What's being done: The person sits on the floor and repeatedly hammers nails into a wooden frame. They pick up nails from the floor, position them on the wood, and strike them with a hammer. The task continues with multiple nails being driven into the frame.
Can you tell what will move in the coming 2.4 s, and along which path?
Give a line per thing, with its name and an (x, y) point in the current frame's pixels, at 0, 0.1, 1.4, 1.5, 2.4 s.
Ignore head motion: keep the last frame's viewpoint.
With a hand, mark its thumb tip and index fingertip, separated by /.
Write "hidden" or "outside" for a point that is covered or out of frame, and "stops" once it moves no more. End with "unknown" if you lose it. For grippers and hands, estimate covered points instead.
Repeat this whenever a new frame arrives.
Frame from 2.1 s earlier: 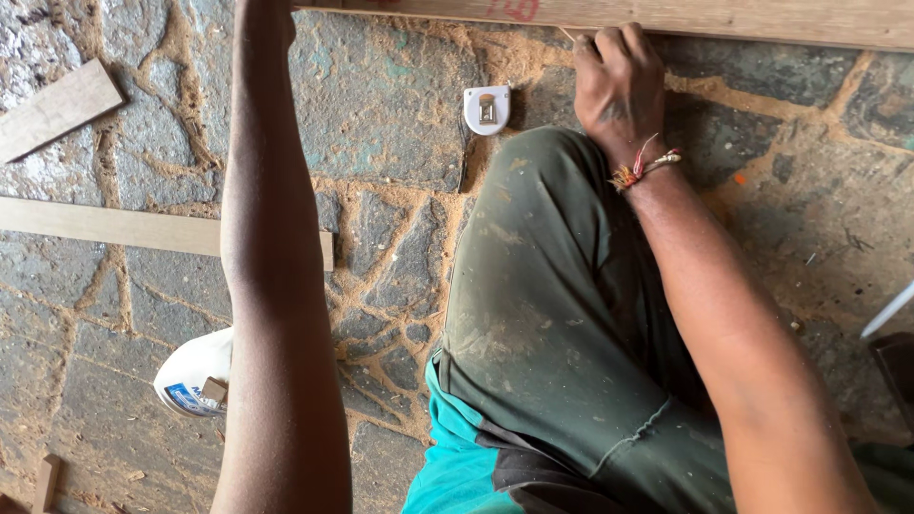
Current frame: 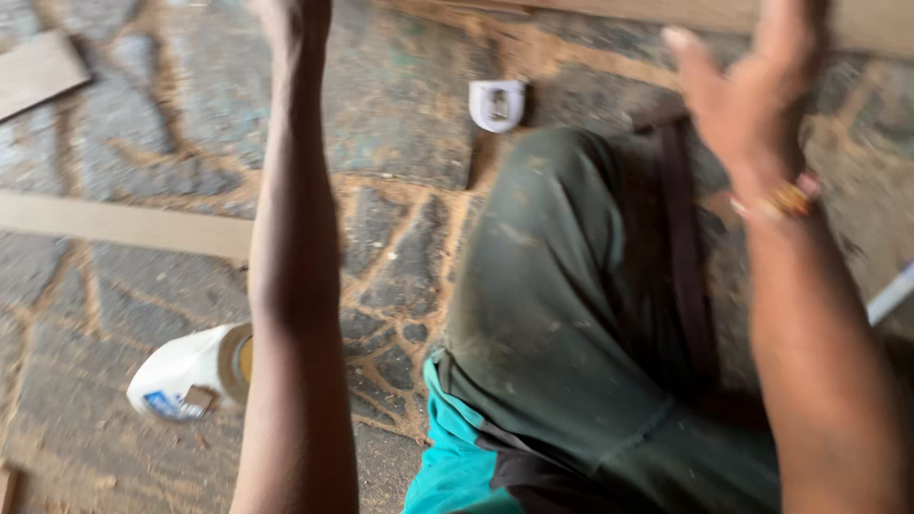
right hand: (740, 82)/(789, 32) (814, 138)/(858, 100) (867, 297)/(888, 262) (872, 295)/(872, 259) (846, 291)/(890, 279)

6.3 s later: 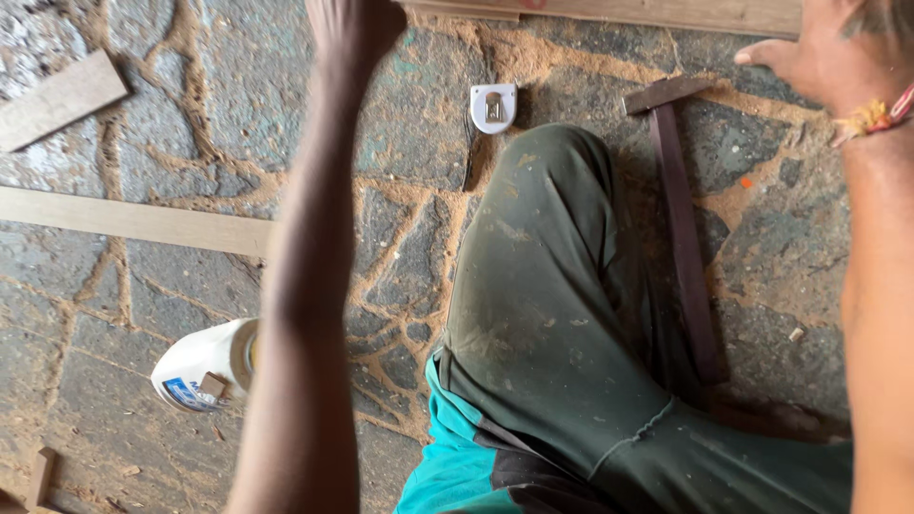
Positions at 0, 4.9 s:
hammer with dark wooden handle: (680, 214) (643, 142)
right hand: (746, 48)/outside (638, 210)/(649, 227)

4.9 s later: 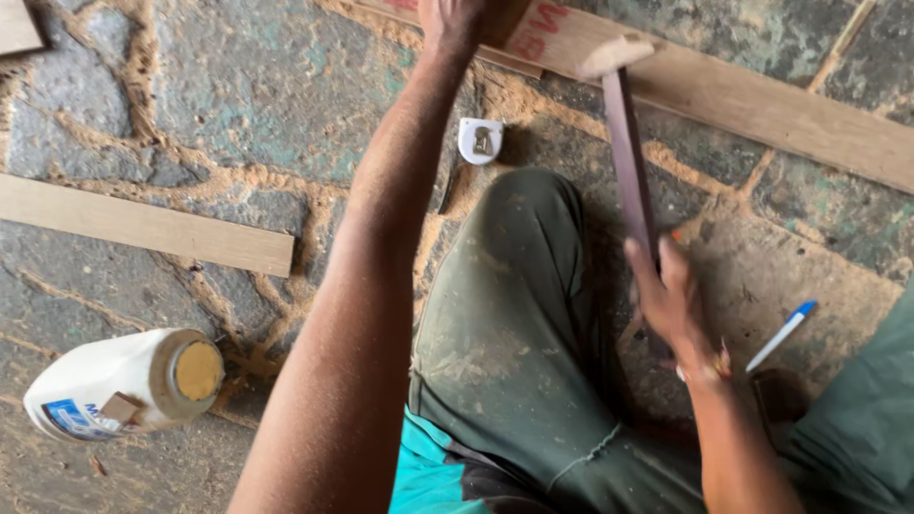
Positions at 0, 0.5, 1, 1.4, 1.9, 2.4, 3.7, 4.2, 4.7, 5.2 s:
hammer with dark wooden handle: (633, 186) (649, 261) (649, 261) (649, 261) (649, 261) (649, 261) (649, 261) (640, 257) (658, 283) (658, 283)
long wooden frame with red lettering: hidden (601, 30) (544, 26) (506, 28) (622, 68) (502, 19) hidden (745, 106) stops
small thin nail: hidden hidden (793, 303) (782, 304) (778, 302) (774, 300) (731, 295) hidden hidden hidden
right hand: (633, 245)/(637, 260) (668, 321)/(678, 323) (798, 316)/(803, 311) (789, 318)/(791, 314) (797, 309)/(797, 291) (771, 301)/(789, 288) (734, 304)/(786, 311) (636, 311)/(660, 304) (645, 318)/(658, 303) (723, 328)/(726, 319)

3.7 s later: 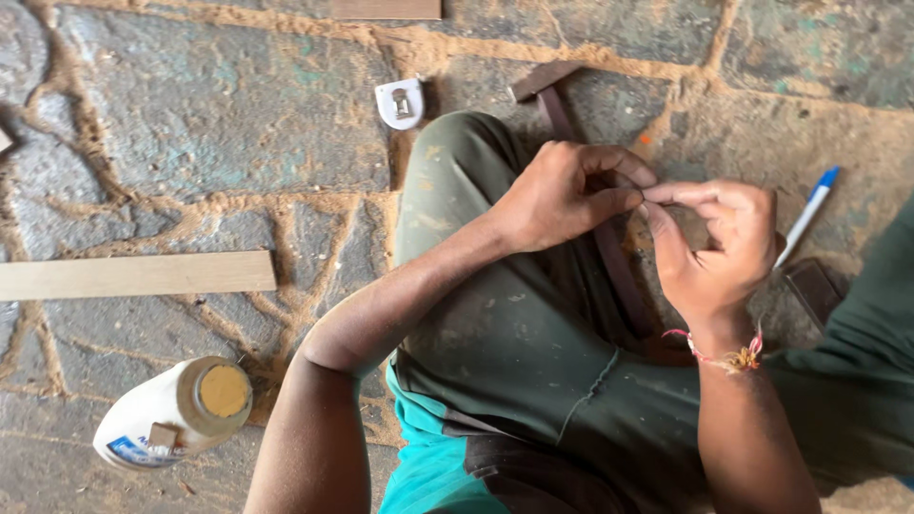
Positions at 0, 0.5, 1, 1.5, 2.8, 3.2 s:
hammer with dark wooden handle: (606, 240) (580, 181) (602, 203) (602, 203) (602, 203) (598, 187)
left hand: (637, 198)/(650, 176) (433, 0)/outside outside (643, 161)/(658, 147) (743, 141)/(764, 113) unknown
right hand: (651, 204)/(699, 194) (593, 239)/(617, 224) (604, 243)/(621, 223) (697, 229)/(697, 218) (753, 170)/(791, 156) (619, 259)/(642, 239)

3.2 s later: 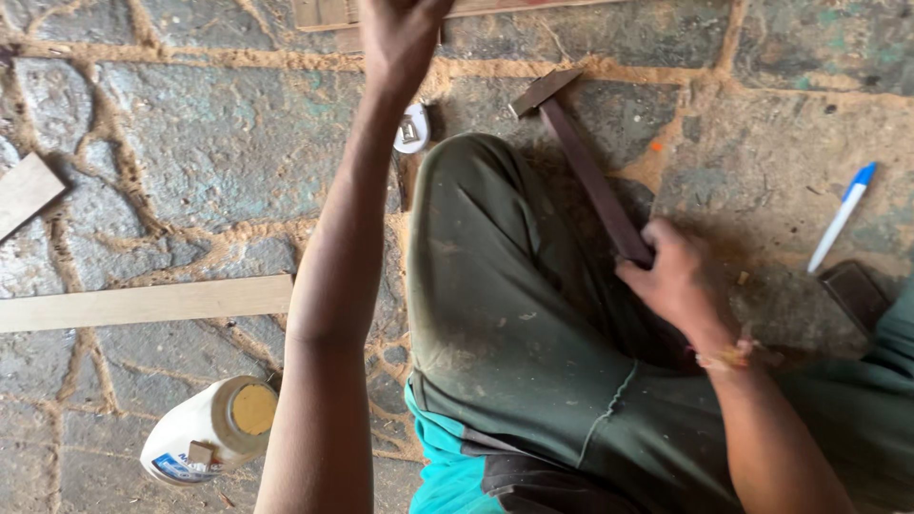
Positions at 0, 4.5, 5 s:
hammer with dark wooden handle: (596, 190) (467, 79) (544, 110)
right hand: (619, 262)/(642, 241) (488, 135)/(514, 138) (545, 184)/(568, 191)

